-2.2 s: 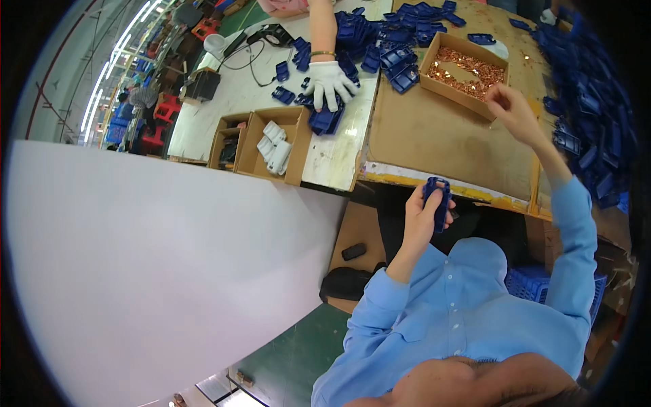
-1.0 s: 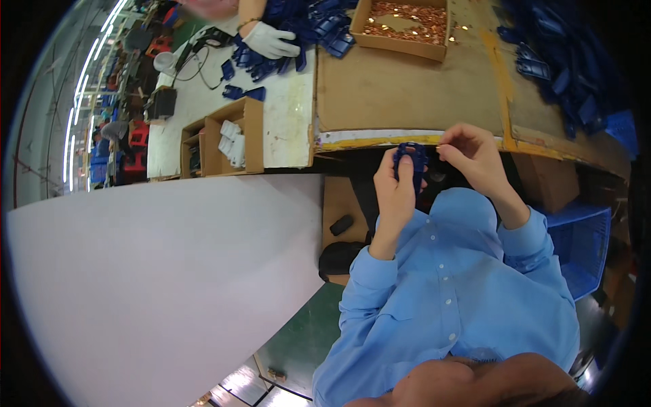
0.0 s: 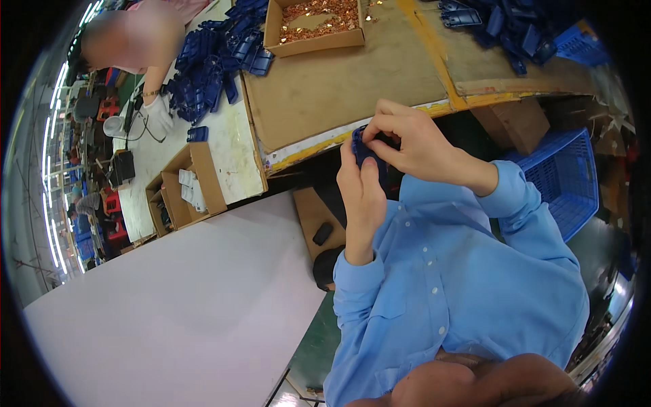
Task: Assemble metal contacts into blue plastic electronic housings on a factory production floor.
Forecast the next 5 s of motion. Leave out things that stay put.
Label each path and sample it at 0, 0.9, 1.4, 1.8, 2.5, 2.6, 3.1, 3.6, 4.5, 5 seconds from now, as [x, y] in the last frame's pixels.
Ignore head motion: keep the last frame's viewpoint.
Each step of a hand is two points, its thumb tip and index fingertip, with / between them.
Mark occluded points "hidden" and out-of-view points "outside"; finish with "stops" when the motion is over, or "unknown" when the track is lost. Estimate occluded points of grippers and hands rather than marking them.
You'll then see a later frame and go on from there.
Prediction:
blue plastic housing: [364, 148] [368, 151] [374, 151] [376, 152] [368, 149] [368, 147] [296, 140] [220, 129] [205, 121] [205, 121]
blue plastic housing: [461, 17] [461, 17] [461, 17] [461, 17] [461, 17] [461, 17] [461, 17] outside [353, 35] [317, 153]
left hand: [367, 157]/[363, 132] [365, 146]/[372, 143] [370, 148]/[376, 144] [375, 150]/[379, 144] [369, 148]/[372, 142] [370, 146]/[373, 141] [297, 146]/[291, 144] [221, 128]/[219, 135] [326, 100]/[279, 80] [323, 145]/[329, 136]
right hand: [373, 143]/[373, 138] [373, 139]/[380, 129] [378, 141]/[389, 130] [384, 145]/[390, 131] [377, 145]/[379, 131] [376, 146]/[379, 130] [408, 63]/[410, 52] [431, 9]/outside [366, 37]/[365, 31] [330, 5]/[328, 4]

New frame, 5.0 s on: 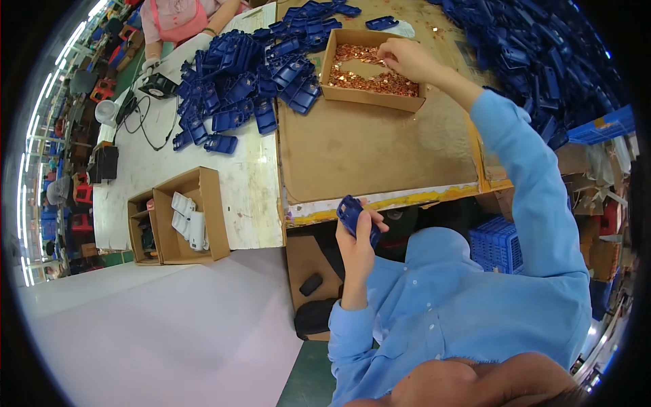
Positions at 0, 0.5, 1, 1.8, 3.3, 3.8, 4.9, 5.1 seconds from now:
blue plastic housing: [356, 219] [351, 231] [367, 231] [401, 222] [416, 233] [421, 233] [425, 230] [428, 229]
left hand: [363, 212]/[364, 200] [336, 227]/[356, 211] [349, 224]/[366, 208] [382, 208]/[385, 187] [406, 231]/[406, 205] [415, 229]/[416, 212] [425, 229]/[424, 215] [427, 231]/[426, 216]
right hand: [387, 58]/[384, 57] [387, 62]/[385, 62] [369, 68]/[369, 68] [440, 135]/[441, 135] [421, 225]/[422, 219] [427, 225]/[430, 213] [435, 225]/[438, 211] [437, 231]/[438, 214]

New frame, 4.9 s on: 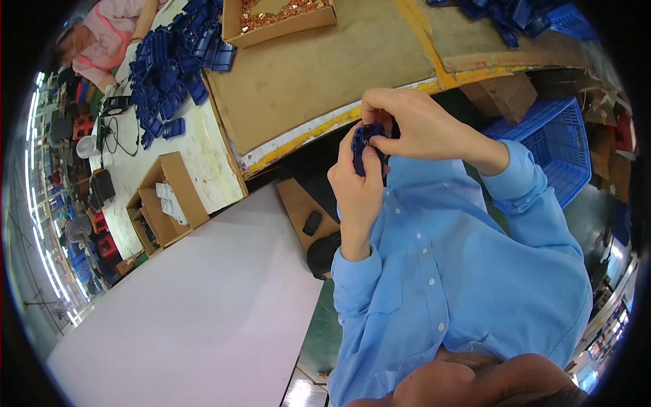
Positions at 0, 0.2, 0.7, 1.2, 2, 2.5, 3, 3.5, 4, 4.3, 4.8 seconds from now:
blue plastic housing: [366, 146] [371, 143] [358, 147] [187, 131] [172, 127] stops
blue plastic housing: hidden hidden outside outside [309, 89] [290, 139] [264, 147] [283, 141] [290, 134] [294, 139] [284, 133]
left hand: [370, 144]/[368, 127] [374, 145]/[372, 128] [353, 151]/[341, 136] [189, 131]/[191, 135] [347, 111]/[323, 92] [330, 149]/[320, 134] [308, 158]/[295, 139] [320, 155]/[310, 135] [326, 148]/[316, 127] [334, 144]/[321, 120] [328, 136]/[311, 113]
right hand: [378, 136]/[379, 120] [383, 143]/[382, 124] [369, 133]/[368, 115] [453, 8]/outside [315, 96]/[324, 65] outside outside outside outside outside outside

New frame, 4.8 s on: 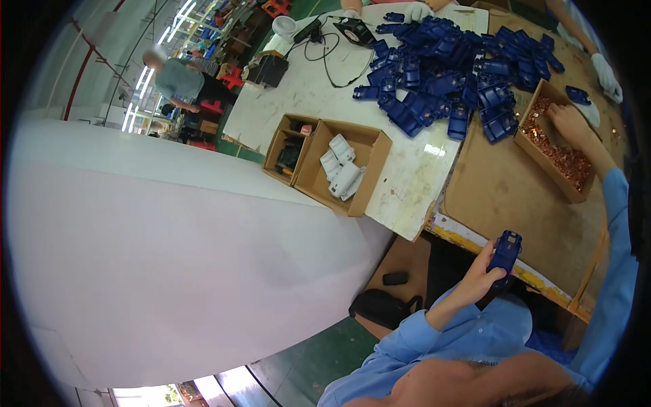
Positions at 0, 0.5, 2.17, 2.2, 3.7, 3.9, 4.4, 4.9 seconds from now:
blue plastic housing: [503, 256] [505, 262] [515, 300] [515, 300] [517, 299] [514, 293] [513, 279] [418, 124]
left hand: [503, 270]/[507, 239] [506, 273]/[510, 245] [521, 305]/[529, 287] [521, 305]/[529, 289] [521, 298]/[528, 282] [516, 293]/[523, 277] [508, 280]/[508, 269] [421, 118]/[419, 125]
right hand: [554, 118]/[551, 116] [564, 130]/[560, 121] [532, 303]/[538, 299] [532, 303]/[540, 298] [528, 302]/[538, 293] [527, 297]/[537, 289] [534, 278]/[541, 270] [607, 234]/[616, 224]

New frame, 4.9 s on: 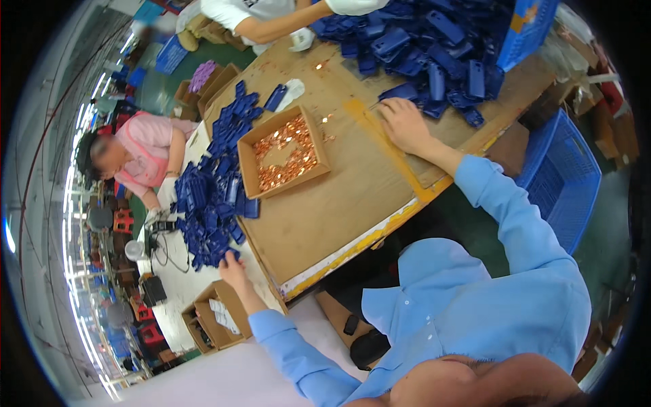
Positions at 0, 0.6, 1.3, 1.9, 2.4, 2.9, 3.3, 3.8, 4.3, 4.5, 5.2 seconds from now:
blue plastic housing: hidden [502, 100] [514, 136] [518, 153] [470, 181] [470, 181] [470, 181] [463, 184] [509, 193] [497, 111] hidden
heap of blue plastic housings: [427, 49] [427, 49] [419, 20] [423, 31] [424, 34] [460, 80] [415, 49] stops
left hand: [227, 250]/[231, 253] [223, 233]/[205, 236] [451, 29]/outside [461, 20]/outside [420, 58]/[405, 31] [475, 158]/[472, 131] [407, 165]/[401, 130] [336, 172]/[331, 141] [395, 163]/[386, 137] [407, 163]/[395, 140] [416, 208]/[398, 195]
right hand: [386, 122]/[382, 108] [386, 122]/[382, 109] [442, 102]/[467, 85] [451, 78]/[468, 62] [536, 145]/[545, 140] [481, 190]/[486, 193] [460, 193]/[463, 191] [453, 195]/[455, 195] [500, 191]/[503, 182] [479, 137]/[485, 119] [431, 143]/[428, 116]

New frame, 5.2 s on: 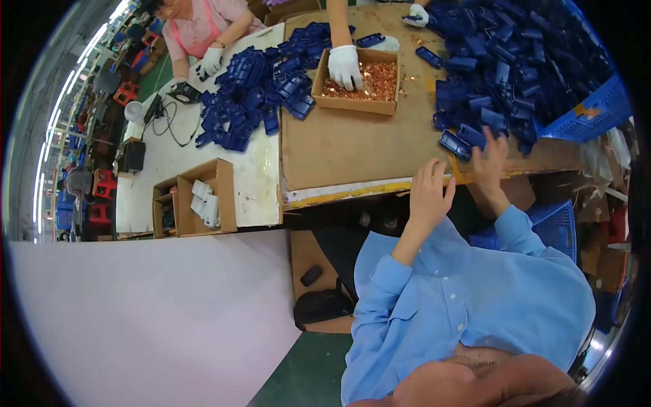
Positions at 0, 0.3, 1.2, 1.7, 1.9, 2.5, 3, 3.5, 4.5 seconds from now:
blue plastic housing: [455, 144] [451, 130] [334, 217] [342, 217] [338, 221] [349, 214] [356, 209] [333, 194] [320, 187]
small copper contact: hidden hidden hidden hidden hidden hidden [339, 75] [337, 145] [314, 157]
left hand: [452, 181]/[444, 163] [427, 192]/[418, 179] [307, 215]/[334, 198] [318, 212]/[346, 198] [314, 216]/[339, 201] [329, 207]/[347, 195] [338, 201]/[359, 194] [311, 187]/[333, 177] [295, 179]/[316, 168]
right hand: [477, 146]/[487, 126] [455, 143]/[457, 125] [376, 122]/[375, 117] [344, 79]/[344, 76] [348, 78]/[346, 76] [358, 76]/[354, 76] [353, 68]/[354, 64] [339, 143]/[339, 142] [323, 154]/[324, 153]

